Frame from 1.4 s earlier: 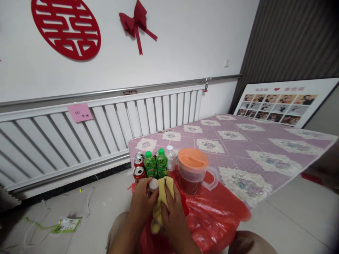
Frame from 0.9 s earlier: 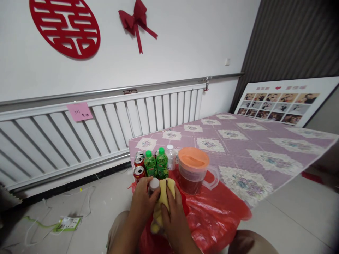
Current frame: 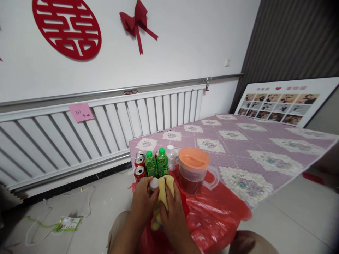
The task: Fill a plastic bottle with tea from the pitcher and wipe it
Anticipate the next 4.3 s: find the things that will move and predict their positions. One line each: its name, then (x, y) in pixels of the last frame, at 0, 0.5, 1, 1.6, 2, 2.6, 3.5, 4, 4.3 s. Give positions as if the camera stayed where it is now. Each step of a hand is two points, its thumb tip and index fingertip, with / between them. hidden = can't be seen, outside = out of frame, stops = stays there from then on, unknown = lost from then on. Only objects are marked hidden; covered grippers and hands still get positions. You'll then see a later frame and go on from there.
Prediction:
yellow cloth: (163, 199) (167, 207) (149, 181) (157, 184) (152, 178) (167, 201) (166, 210) (163, 199) (166, 206)
right hand: (164, 201)/(164, 181) (170, 201)/(167, 183) (154, 189)/(144, 177) (155, 175)/(152, 174) (155, 185)/(147, 177) (167, 186)/(164, 179) (168, 201)/(168, 185) (163, 199)/(165, 180) (167, 201)/(167, 184)

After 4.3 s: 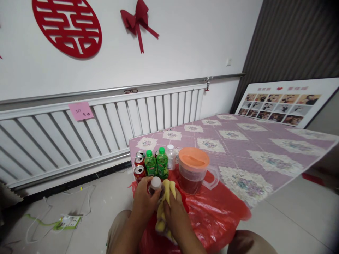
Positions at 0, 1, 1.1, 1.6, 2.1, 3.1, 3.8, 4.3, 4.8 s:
yellow cloth: (166, 205) (165, 200) (166, 209) (163, 199) (165, 212) (165, 202) (166, 196) (165, 210) (165, 212)
right hand: (167, 200)/(167, 183) (167, 198)/(166, 181) (167, 202)/(167, 184) (165, 198)/(165, 180) (167, 206)/(168, 188) (167, 213)/(157, 199) (171, 201)/(164, 189) (167, 201)/(168, 185) (168, 205)/(169, 188)

